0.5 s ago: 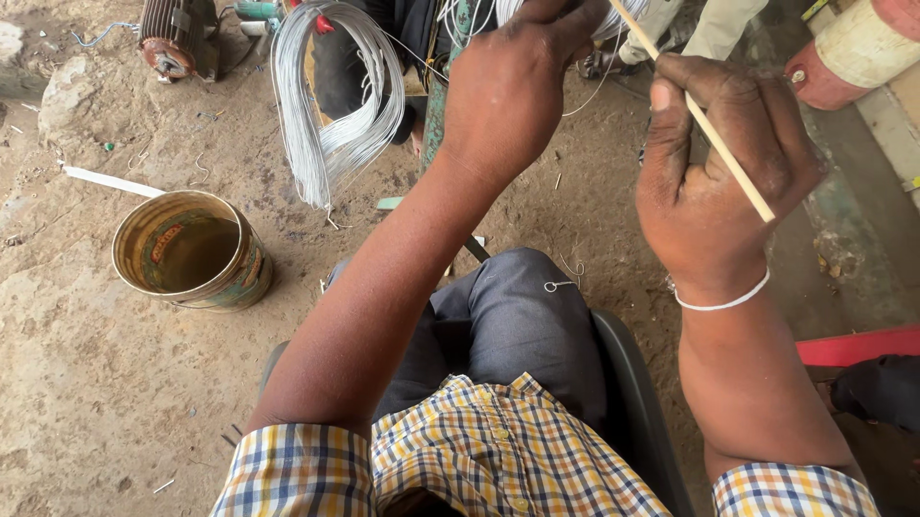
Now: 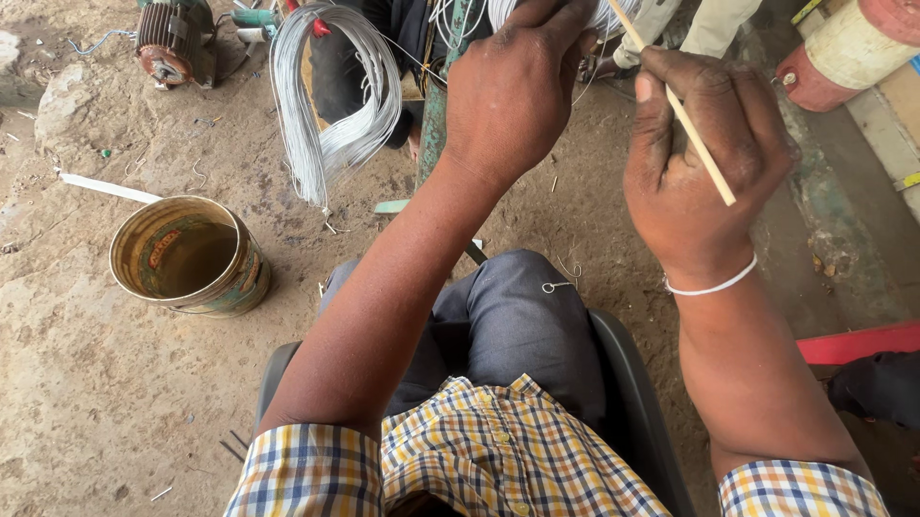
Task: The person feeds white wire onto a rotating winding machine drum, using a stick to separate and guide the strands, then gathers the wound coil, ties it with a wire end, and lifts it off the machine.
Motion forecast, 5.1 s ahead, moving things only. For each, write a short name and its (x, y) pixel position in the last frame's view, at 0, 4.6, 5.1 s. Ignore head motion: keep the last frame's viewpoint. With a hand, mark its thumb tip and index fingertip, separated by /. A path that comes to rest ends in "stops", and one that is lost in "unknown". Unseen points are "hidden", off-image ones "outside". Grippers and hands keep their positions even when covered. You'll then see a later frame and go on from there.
white wire winding: (553, 11) (550, 3) outside
left hand: (588, 40)/(587, 1) (460, 8)/(461, 16) (507, 6)/(504, 13)
right hand: (662, 87)/(654, 69) (552, 221)/(554, 212) (558, 42)/(590, 14)

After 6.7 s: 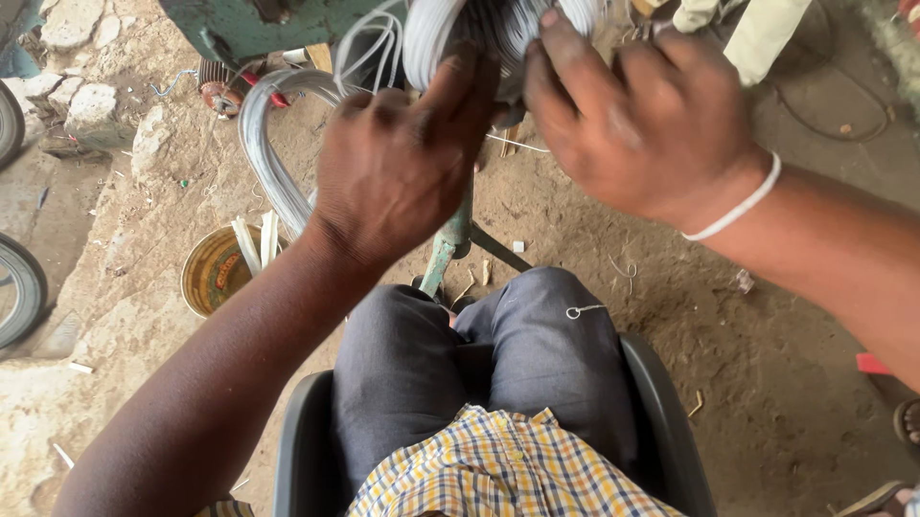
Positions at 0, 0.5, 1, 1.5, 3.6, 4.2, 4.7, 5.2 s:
white wire winding: (489, 29) (465, 33) (449, 19) (451, 24) hidden (467, 45) (485, 16) (495, 38)
left hand: (487, 110)/(489, 63) (454, 113)/(472, 67) (428, 118)/(441, 85) (433, 94)/(447, 65) (404, 118)/(434, 80) (448, 115)/(449, 40) (427, 30)/outside (436, 52)/outside
right hand: (557, 81)/(557, 51) (539, 88)/(536, 70) (506, 111)/(507, 92) (504, 72)/(505, 55) (514, 295)/(514, 278) (512, 290)/(515, 279) (771, 369)/(685, 315) (659, 127)/(673, 103)

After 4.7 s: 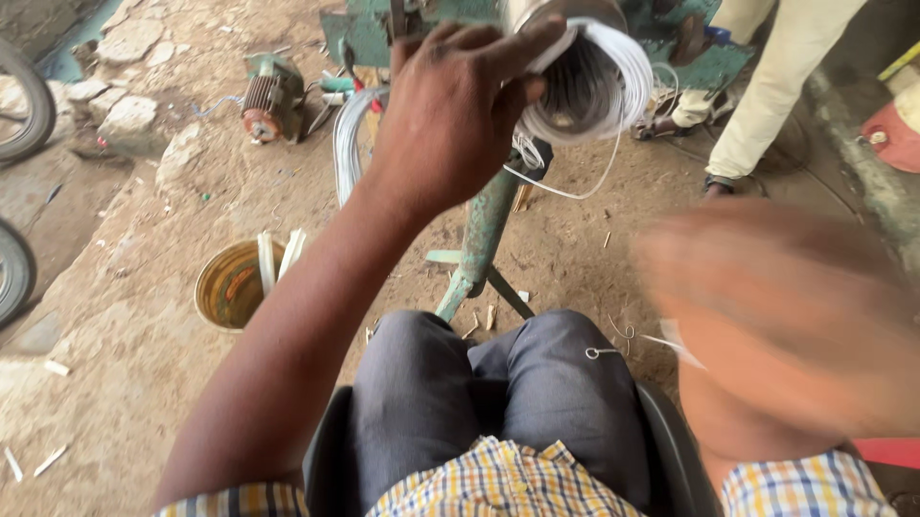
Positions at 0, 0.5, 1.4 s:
white wire winding: (586, 75) (591, 92) hidden
left hand: (537, 79)/(550, 24) (538, 98)/(554, 34) unknown
right hand: (847, 373)/(751, 335) (724, 178)/(729, 163) (544, 290)/(571, 250)

